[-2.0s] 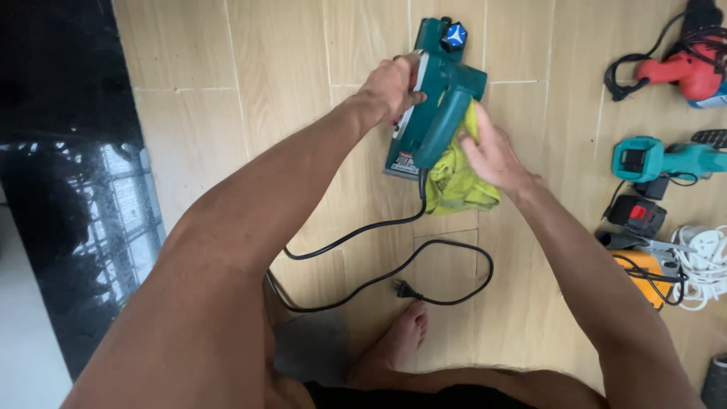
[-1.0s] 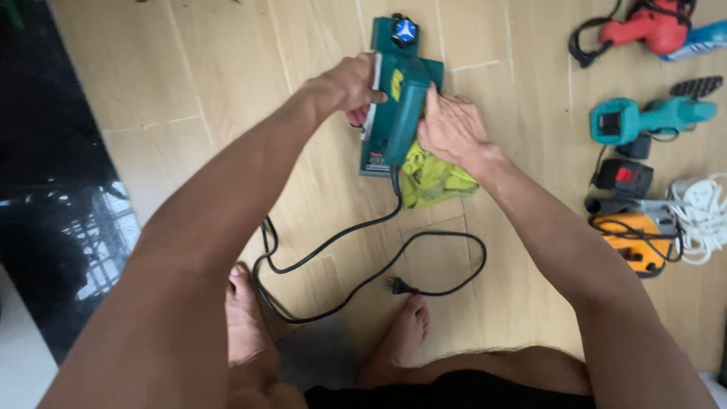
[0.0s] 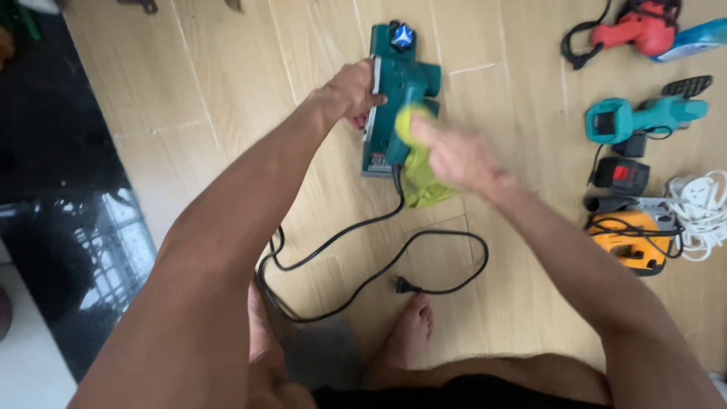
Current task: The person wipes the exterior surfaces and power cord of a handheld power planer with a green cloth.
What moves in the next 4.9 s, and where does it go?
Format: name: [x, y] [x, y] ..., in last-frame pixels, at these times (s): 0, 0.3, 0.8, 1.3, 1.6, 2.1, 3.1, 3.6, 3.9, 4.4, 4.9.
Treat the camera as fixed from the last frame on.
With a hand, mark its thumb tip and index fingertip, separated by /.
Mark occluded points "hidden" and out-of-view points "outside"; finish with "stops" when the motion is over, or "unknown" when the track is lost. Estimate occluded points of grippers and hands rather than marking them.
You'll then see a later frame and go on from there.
teal corded power planer: [398, 98] [398, 97] [402, 102] [401, 143] [401, 143] [401, 143] [401, 143] [401, 143] [401, 143] [401, 143] [386, 122]
green cloth: [423, 165] [438, 150] [434, 173] [434, 175] [433, 185] [436, 191] [431, 193] [480, 161] [508, 143] [492, 165] [484, 165]
left hand: [383, 98]/[381, 84] [384, 94]/[380, 75] [387, 92]/[373, 66] [381, 128]/[361, 127] [385, 185]/[372, 190] [404, 251]/[393, 251] [390, 218]/[382, 229] [373, 220]/[359, 227] [384, 236]/[367, 241] [382, 239]/[356, 240] [353, 211]/[356, 206]
right hand: [436, 145]/[413, 112] [416, 169]/[391, 151] [421, 164]/[411, 161] [411, 195]/[404, 191] [396, 201]/[395, 209] [402, 211]/[386, 206] [408, 207]/[401, 215] unknown

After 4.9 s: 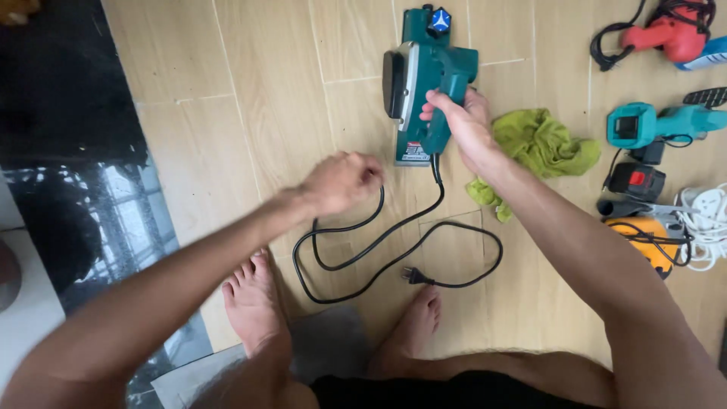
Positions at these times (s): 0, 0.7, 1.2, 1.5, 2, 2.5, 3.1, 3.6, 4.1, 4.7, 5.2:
teal corded power planer: [429, 89] [427, 70] [411, 115] [396, 95] [406, 76] [398, 79] [387, 68] [383, 68] [382, 58] [373, 63] [346, 70]
left hand: [379, 180]/[380, 177] [373, 209]/[375, 196] [369, 212]/[369, 204] [369, 214]/[368, 207] [370, 217]/[370, 209] [373, 196]/[372, 191] [352, 184]/[355, 179] [350, 182]/[353, 179] [350, 183]/[352, 181] [349, 171]/[350, 163] [271, 79]/[275, 80]
right hand: [432, 93]/[434, 94] [440, 64]/[455, 65] [438, 106]/[437, 105] [427, 111]/[435, 104] [434, 80]/[441, 80] [418, 72]/[427, 70] [410, 57]/[426, 76] [396, 65]/[413, 64] [398, 60]/[409, 59] [393, 69]/[403, 69] [325, 66]/[338, 6]

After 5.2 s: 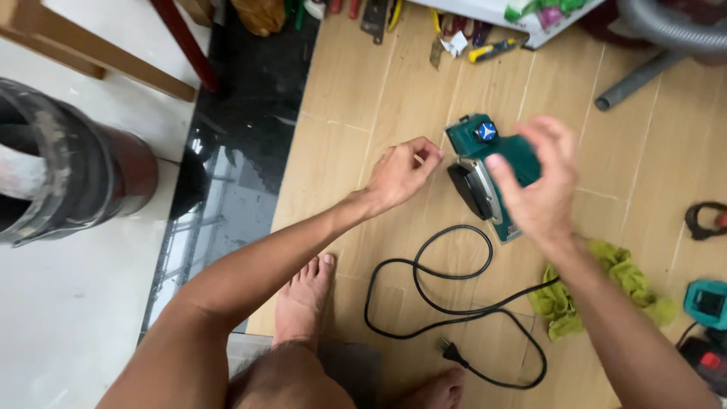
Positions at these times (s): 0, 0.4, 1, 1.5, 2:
left hand: [438, 158]/[435, 160] [420, 153]/[421, 152] [428, 168]/[429, 166] [430, 173]/[427, 174] [426, 165]/[425, 165]
right hand: [491, 161]/[518, 133] [439, 186]/[449, 158] [438, 200]/[442, 176] [436, 199]/[438, 173] [436, 189]/[439, 163]

